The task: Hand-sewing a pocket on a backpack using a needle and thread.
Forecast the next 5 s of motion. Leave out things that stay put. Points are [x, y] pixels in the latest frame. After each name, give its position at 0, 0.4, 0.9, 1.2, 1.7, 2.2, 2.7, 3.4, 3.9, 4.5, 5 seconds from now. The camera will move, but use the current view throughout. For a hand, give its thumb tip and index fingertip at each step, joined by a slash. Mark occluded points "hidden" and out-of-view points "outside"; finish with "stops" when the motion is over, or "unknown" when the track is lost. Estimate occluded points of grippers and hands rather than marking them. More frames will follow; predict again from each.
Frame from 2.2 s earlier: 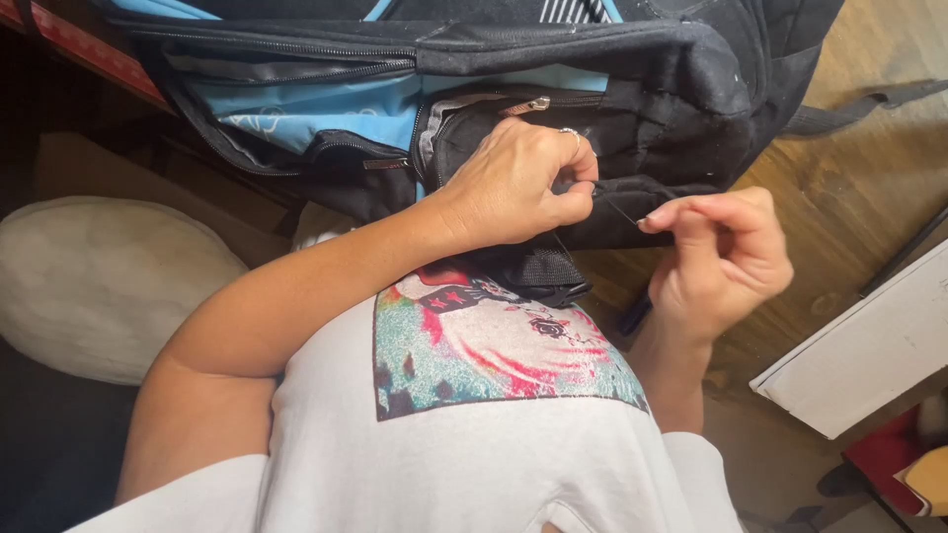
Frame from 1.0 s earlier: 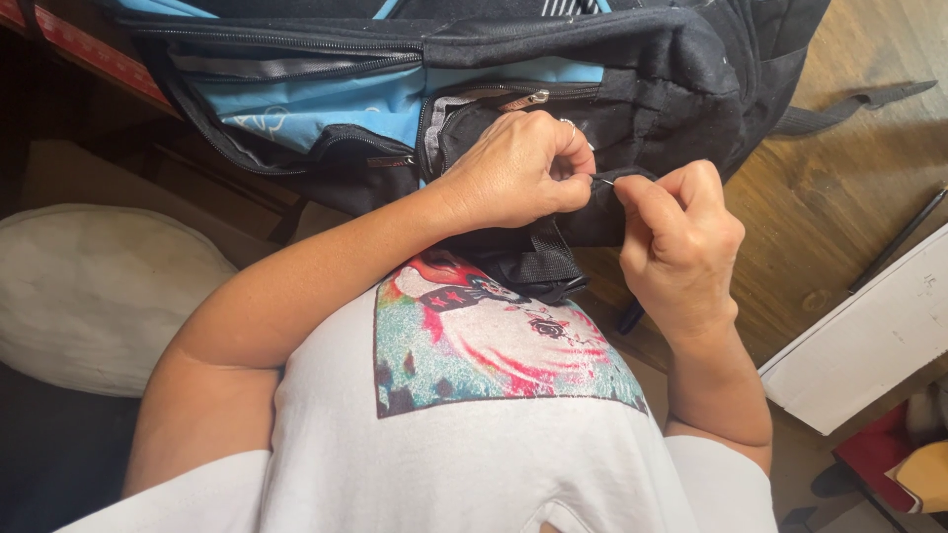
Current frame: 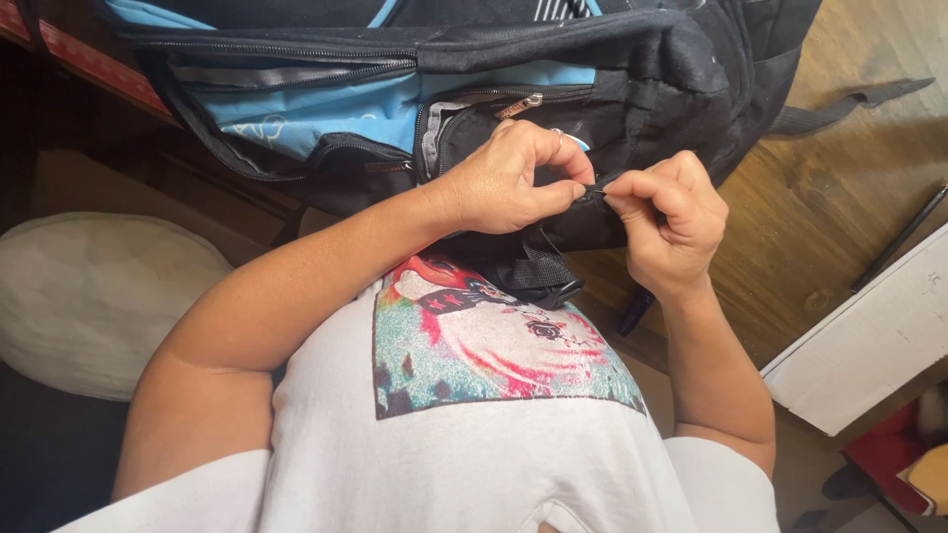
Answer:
black and blue backpack: [467, 96] [468, 97] [466, 97] [467, 101] [463, 102] [466, 108] [462, 91] [497, 26] [533, 52] [492, 65] [493, 66]
sewing needle with black thread: [601, 194] [611, 193] [595, 195] [595, 197] hidden hidden hidden hidden [720, 136] [734, 138] [660, 177]
left hand: [572, 187]/[583, 197] [572, 188]/[584, 199] [569, 204]/[585, 197] [578, 237]/[579, 160] [579, 251]/[556, 168] [576, 236]/[579, 208] [588, 261]/[581, 170] [556, 211]/[584, 150] [596, 208]/[610, 196] [585, 195]/[573, 190] [584, 191]/[585, 192]
right hand: [611, 180]/[612, 188] [619, 189]/[625, 190] [604, 183]/[610, 192] [620, 199]/[604, 196] [581, 180]/[582, 189] [624, 147]/[628, 155] [680, 126]/[687, 128] [705, 141]/[701, 143] [724, 139]/[719, 143] [722, 145]/[716, 146] [705, 153]/[692, 163]

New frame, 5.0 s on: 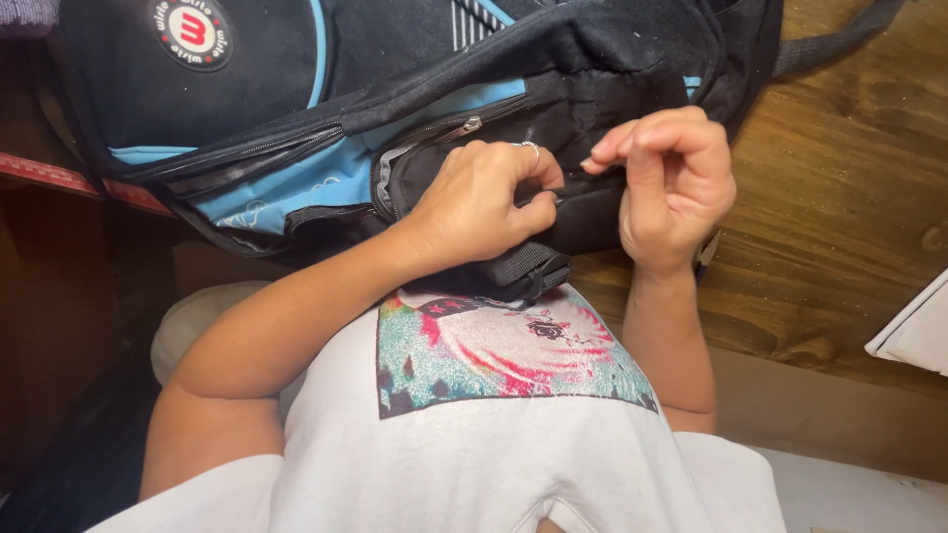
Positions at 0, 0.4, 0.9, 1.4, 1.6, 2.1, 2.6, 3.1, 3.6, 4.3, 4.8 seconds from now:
black and blue backpack: [422, 104] [408, 108] [403, 118] stops
sewing needle with black thread: [617, 165] [572, 206] [577, 213] [577, 214] [576, 215] [573, 221] [579, 224] [575, 221] stops
left hand: [548, 195]/[552, 195] [538, 204]/[544, 208] [540, 212]/[544, 221] [546, 217]/[547, 220] [544, 215]/[546, 222] [550, 205]/[546, 216] [551, 209]/[547, 220] [552, 208]/[548, 219] [540, 219]/[545, 227] [541, 219]/[544, 227] [548, 206]/[544, 218]
right hand: [648, 131]/[642, 143] [650, 188]/[593, 194] [658, 192]/[596, 204] [670, 190]/[601, 205] [669, 193]/[599, 205] [607, 201]/[587, 214] [601, 212]/[599, 222] [601, 205]/[592, 214] [639, 192]/[600, 207] [628, 198]/[597, 212] [611, 203]/[587, 217]

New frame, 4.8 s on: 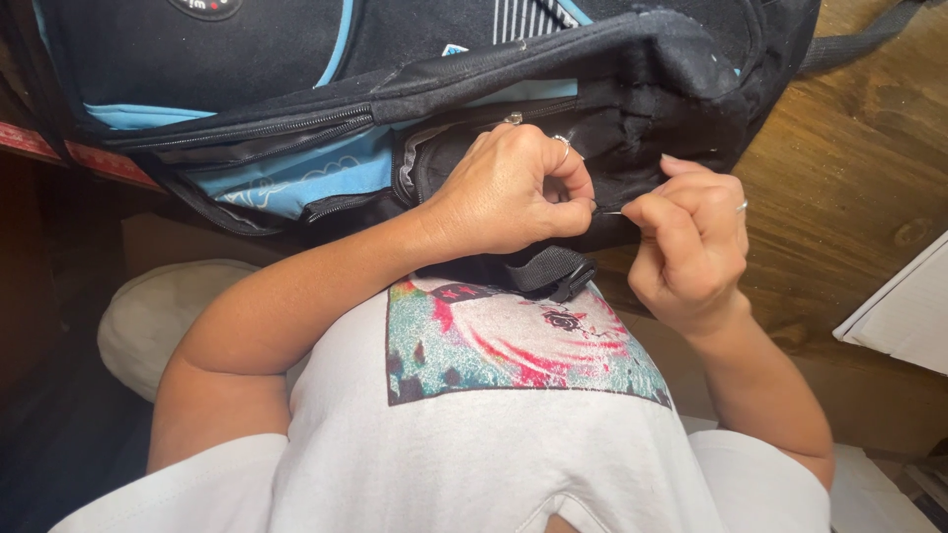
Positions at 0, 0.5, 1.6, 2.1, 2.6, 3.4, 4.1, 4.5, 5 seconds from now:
left hand: [588, 197]/[582, 210] [578, 203]/[583, 216] [579, 208]/[580, 221] [579, 216]/[580, 221] [582, 219]/[581, 223] [582, 236]/[582, 227] [588, 226]/[590, 226] [585, 225]/[590, 223] [581, 229]/[583, 223]
right hand: [656, 198]/[627, 210] [631, 200]/[625, 216] [646, 201]/[639, 211] [687, 198]/[638, 209] [659, 197]/[632, 215] [634, 204]/[634, 221] [622, 201]/[628, 214] [616, 206]/[633, 204] [636, 196]/[638, 212]

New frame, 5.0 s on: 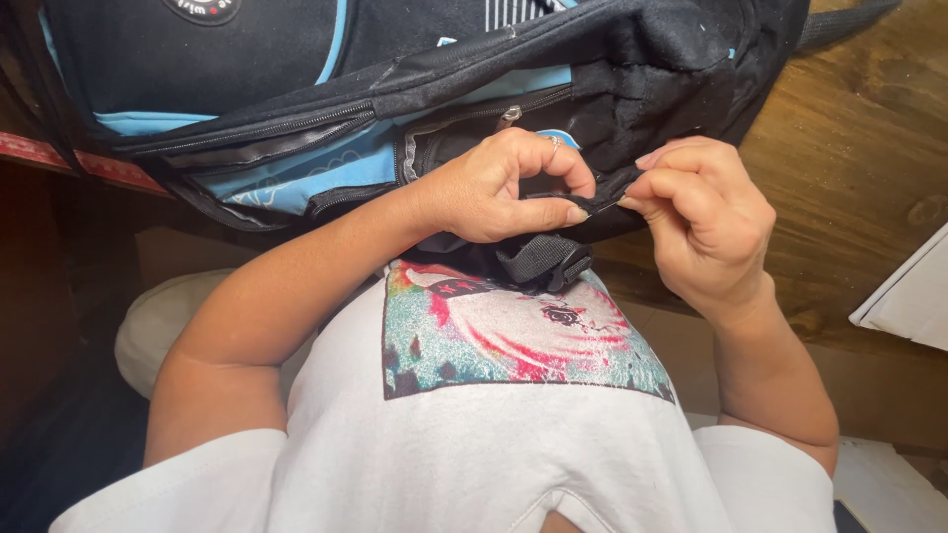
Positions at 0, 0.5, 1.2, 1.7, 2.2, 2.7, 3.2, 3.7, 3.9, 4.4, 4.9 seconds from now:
black and blue backpack: [436, 93] [430, 93] [412, 95] [410, 97] [408, 98] [411, 94] [413, 97] [415, 95] [422, 97] [423, 88] [432, 91]
sewing needle with black thread: [610, 206] [602, 219] hidden hidden hidden hidden hidden [623, 264] hidden hidden hidden
left hand: [581, 214]/[583, 208] [580, 220]/[585, 210] [574, 224]/[580, 212] [561, 211]/[580, 204] [561, 215]/[581, 208] [565, 215]/[579, 204] [572, 229]/[573, 227] [582, 189]/[571, 190] [579, 166]/[550, 187] [588, 197]/[580, 189] [569, 190]/[568, 180]
right hand: [634, 177]/[638, 193] [622, 188]/[624, 203] [602, 236]/[580, 229] [551, 239]/[546, 233] [577, 237]/[565, 216] [551, 265]/[545, 256] [675, 276]/[672, 267] [632, 280]/[630, 264] [626, 279]/[627, 269] [630, 283]/[633, 273] [605, 275]/[601, 270]

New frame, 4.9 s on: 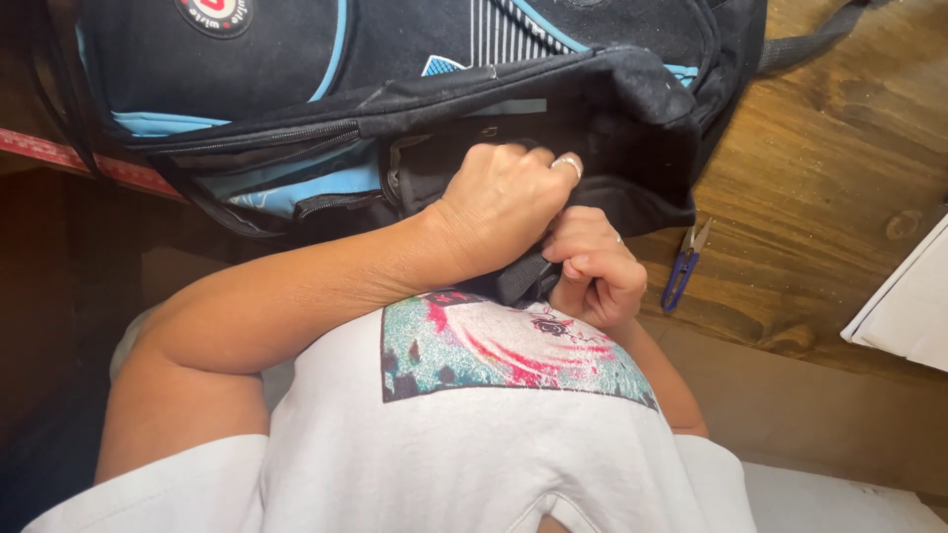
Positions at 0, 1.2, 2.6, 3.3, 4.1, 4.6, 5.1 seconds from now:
black and blue backpack: [422, 107] [379, 13] [371, 20] [365, 36] [385, 55] [374, 52] [369, 54]
sewing needle with black thread: hidden [692, 40] hidden [717, 51] [689, 62] [707, 63] [708, 67]
left hand: [551, 199]/[548, 189] [525, 116]/[529, 93] [547, 123]/[551, 93] [540, 116]/[531, 108] [560, 144]/[539, 112] [552, 112]/[545, 111] [517, 143]/[505, 122]
right hand: [578, 268]/[575, 265] [688, 47]/[670, 52] [610, 121]/[601, 146] [694, 51]/[707, 57] [695, 61]/[696, 61] [713, 68]/[713, 62] [714, 68]/[713, 66]

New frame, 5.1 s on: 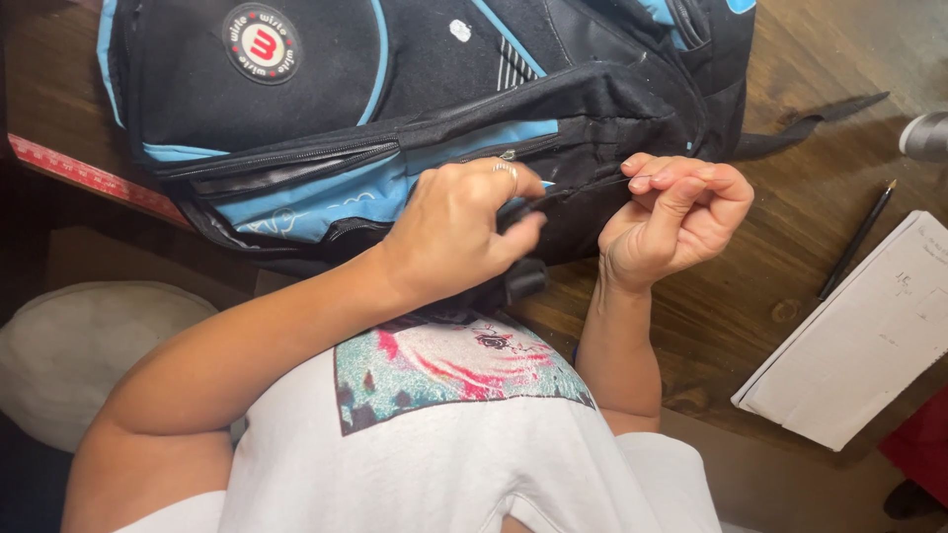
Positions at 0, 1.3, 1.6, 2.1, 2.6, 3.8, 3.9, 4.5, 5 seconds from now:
black and blue backpack: [422, 118] [424, 124] [421, 124] [416, 128] [423, 138] [426, 124] stops
sewing needle with black thread: [701, 178] [699, 202] [668, 205] [709, 164] [711, 160] [690, 171] [716, 163] [698, 177] [699, 184]
left hand: [541, 213]/[533, 194] [557, 207]/[569, 178] [561, 212]/[561, 208] [575, 312]/[530, 204] [493, 251]/[521, 172] [558, 181]/[553, 178] [558, 182]/[559, 171] [571, 200]/[569, 176] [567, 206]/[551, 203]
right hand: [706, 180]/[704, 178] [705, 205]/[702, 202] [674, 207]/[670, 203] [681, 169]/[677, 170] [687, 162]/[682, 163] [691, 174]/[685, 169] [697, 174]/[691, 171] [689, 179]/[682, 179] [690, 188]/[686, 184]

